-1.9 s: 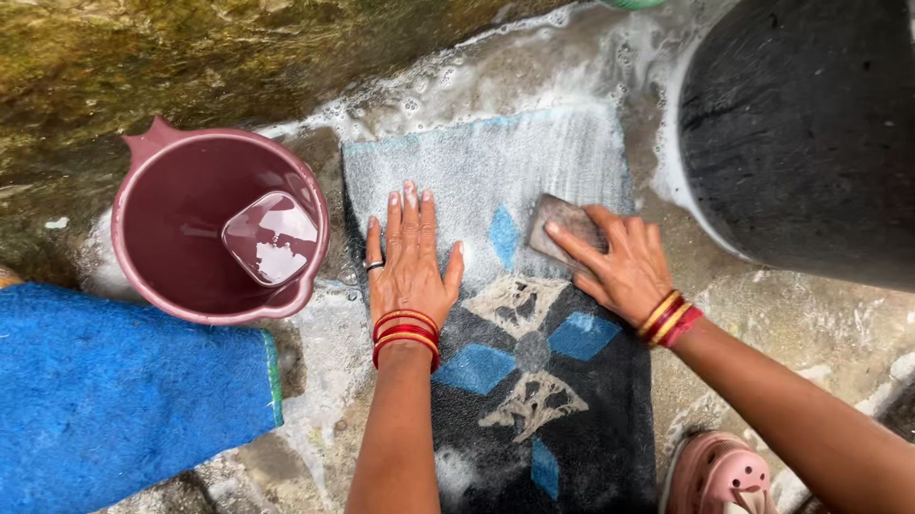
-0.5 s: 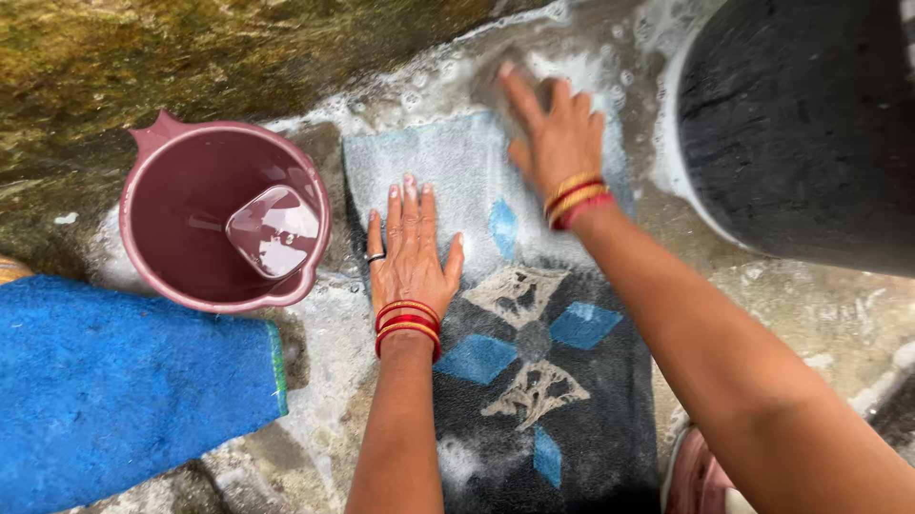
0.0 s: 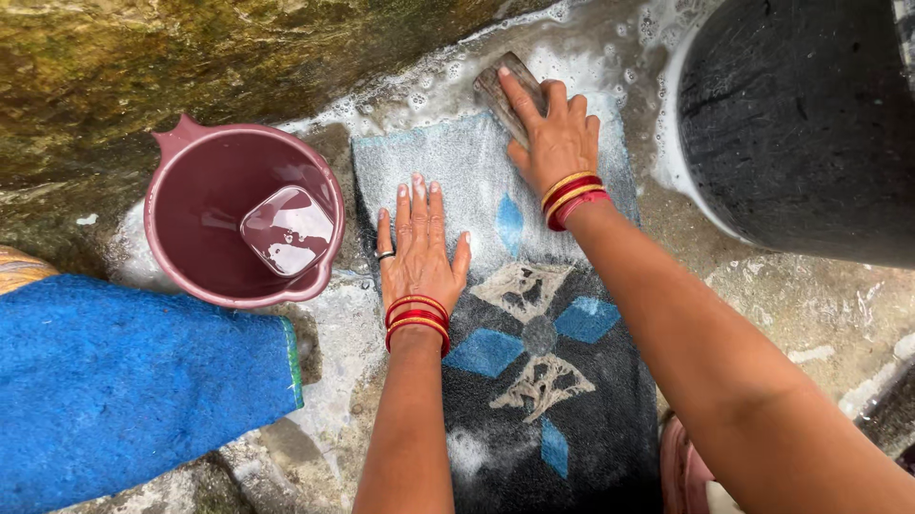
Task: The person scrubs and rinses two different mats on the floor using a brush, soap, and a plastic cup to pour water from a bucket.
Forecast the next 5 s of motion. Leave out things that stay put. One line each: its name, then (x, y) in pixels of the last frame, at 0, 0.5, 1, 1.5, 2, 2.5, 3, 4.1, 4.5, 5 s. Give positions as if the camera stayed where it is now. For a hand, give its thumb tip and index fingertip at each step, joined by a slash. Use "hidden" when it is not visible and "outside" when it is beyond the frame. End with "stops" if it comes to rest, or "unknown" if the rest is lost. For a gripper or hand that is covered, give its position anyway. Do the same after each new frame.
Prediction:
wooden scrub brush: (520, 103) (538, 104) (522, 100) (534, 121) (565, 144) (569, 163) (568, 193) (532, 154) (515, 258) (483, 218)
right hand: (519, 160)/(495, 90) (539, 150)/(519, 78) (524, 153)/(494, 89) (538, 167)/(510, 108) (568, 191)/(541, 139) (567, 203)/(543, 150) (570, 226)/(541, 178) (538, 197)/(506, 146) (522, 276)/(483, 240) (493, 254)/(462, 204)

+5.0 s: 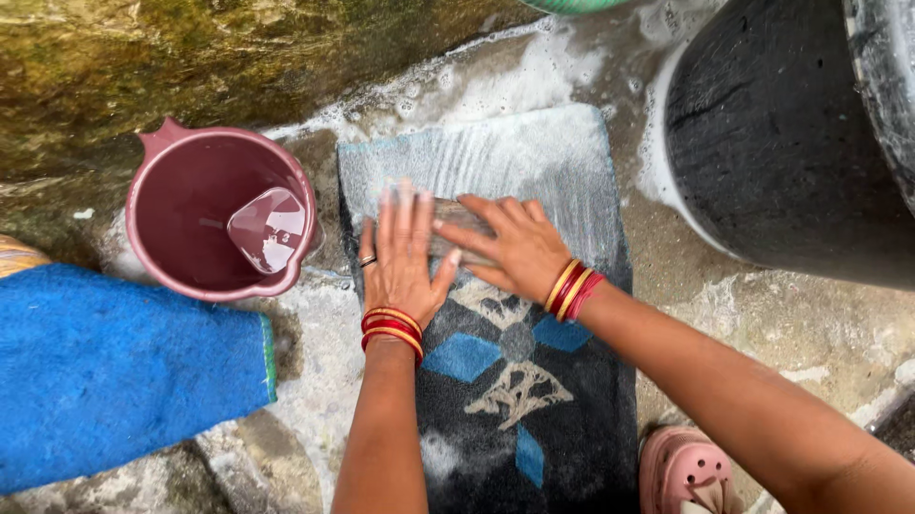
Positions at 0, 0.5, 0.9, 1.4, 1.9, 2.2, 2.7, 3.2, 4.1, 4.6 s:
wooden scrub brush: (460, 233) (485, 228) (481, 231) (421, 174) (437, 191) (445, 183) (443, 232) (439, 251) (443, 211) (441, 207)
black mat with blue diamond pattern: (513, 336) (502, 330) (526, 323) (535, 316) (523, 309) (523, 306) (525, 305) (537, 316) (544, 330) (543, 324)
left hand: (456, 253)/(422, 196) (495, 265)/(480, 192) (489, 264)/(462, 195) (465, 202)/(405, 160) (459, 224)/(425, 161) (468, 208)/(424, 150) (475, 249)/(418, 206) (474, 273)/(418, 230) (456, 233)/(438, 161) (451, 232)/(432, 162)
right hand: (471, 268)/(439, 220) (559, 183)/(600, 154) (575, 161)/(606, 129) (496, 213)/(510, 159) (495, 201)/(516, 151) (491, 204)/(516, 145) (485, 225)/(498, 167) (491, 241)/(495, 189) (455, 268)/(486, 192) (453, 268)/(488, 187)

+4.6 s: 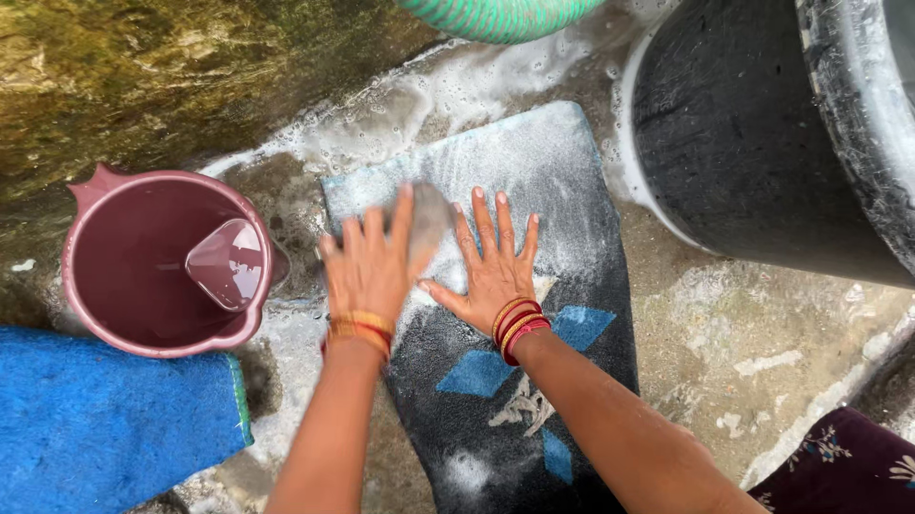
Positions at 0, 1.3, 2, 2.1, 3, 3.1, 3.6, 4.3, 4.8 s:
wooden scrub brush: (410, 231) (374, 164) (429, 278) (403, 214) (433, 307) (412, 263) (410, 260) (372, 151) (370, 150)
left hand: (423, 255)/(398, 187) (399, 188)/(352, 122) (433, 282)/(417, 220) (413, 239)/(398, 177) (449, 311)/(421, 248) (436, 287)/(412, 225) (431, 283)/(406, 220) (412, 186)/(371, 123) (406, 183)/(363, 122)
right hand: (427, 291)/(457, 207) (461, 257)/(459, 207) stops

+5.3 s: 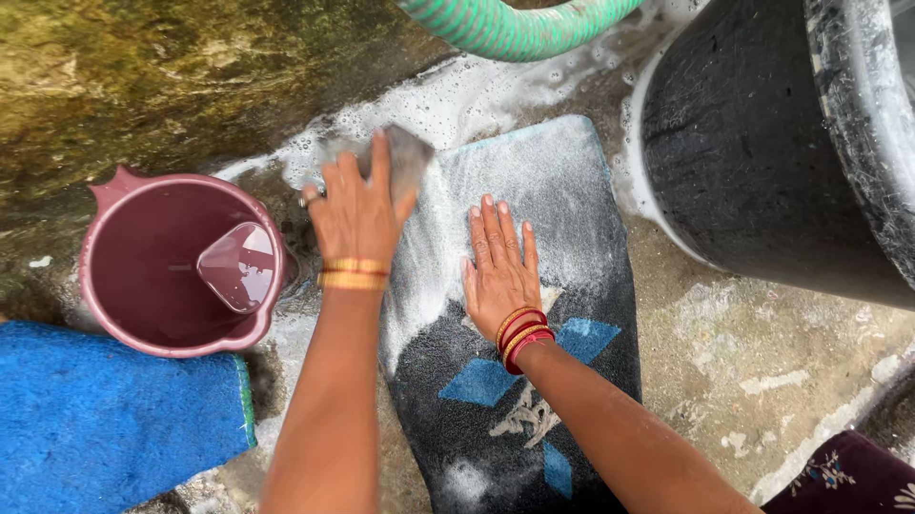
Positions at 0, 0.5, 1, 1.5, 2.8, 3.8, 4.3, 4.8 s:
wooden scrub brush: (386, 168) (395, 188) (407, 217) (416, 240) (414, 184) (398, 184) (396, 173) (402, 203)
black mat with blue diamond pattern: (523, 353) (524, 353) (525, 351) (524, 348) (528, 344) (535, 369) (536, 372) (535, 363)
left hand: (412, 208)/(383, 144) (422, 225)/(389, 168) (431, 243)/(399, 185) (427, 261)/(409, 199) (434, 215)/(401, 156) (427, 218)/(388, 160) (423, 209)/(385, 149) (422, 245)/(393, 184)

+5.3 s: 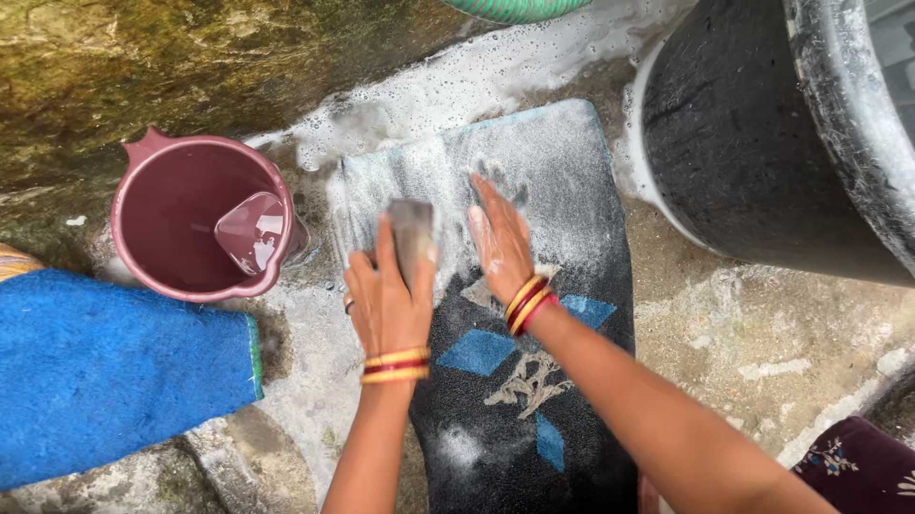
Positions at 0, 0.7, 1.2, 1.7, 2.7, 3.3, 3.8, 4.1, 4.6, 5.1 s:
wooden scrub brush: (409, 250) (480, 173) (491, 95) (506, 95) (573, 106) (565, 182) (568, 169) (577, 149) (574, 170) (573, 187)
left hand: (431, 262)/(388, 221) (421, 246)/(391, 199) (426, 246)/(391, 198) (427, 246)/(391, 198) (442, 248)/(443, 204) (493, 230)/(467, 172) stops
right hand: (467, 215)/(474, 176) (455, 204)/(453, 140) (484, 138)/(472, 75) (503, 144)/(490, 83) (553, 143)/(557, 85) (560, 199)/(553, 146) (558, 194)/(557, 138) (566, 180)/(555, 133) (572, 199)/(552, 155) (581, 204)/(545, 174)

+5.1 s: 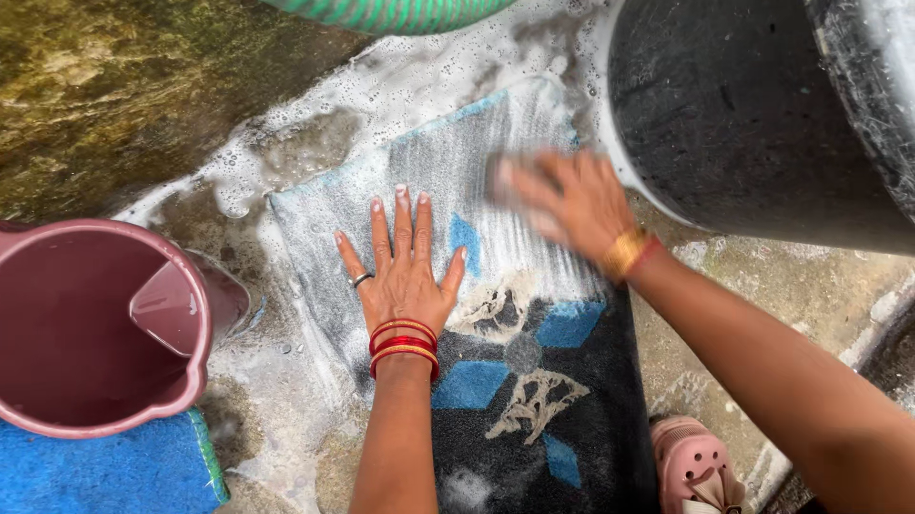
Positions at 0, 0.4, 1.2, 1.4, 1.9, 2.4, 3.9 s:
wooden scrub brush: (538, 190) (548, 287) (535, 253) (535, 253) (519, 256) (498, 204) (488, 136)
left hand: (462, 253)/(424, 197) (460, 249)/(422, 195) (456, 251)/(419, 194) (455, 250)/(418, 194) (454, 249)/(418, 192) (433, 243)/(410, 193) (418, 239)/(399, 189)
right hand: (548, 205)/(505, 181) (544, 298)/(504, 271) (549, 154)/(579, 130) (551, 149)/(580, 129) (484, 267)/(508, 192) (482, 212)/(472, 148) (471, 150)/(496, 76)

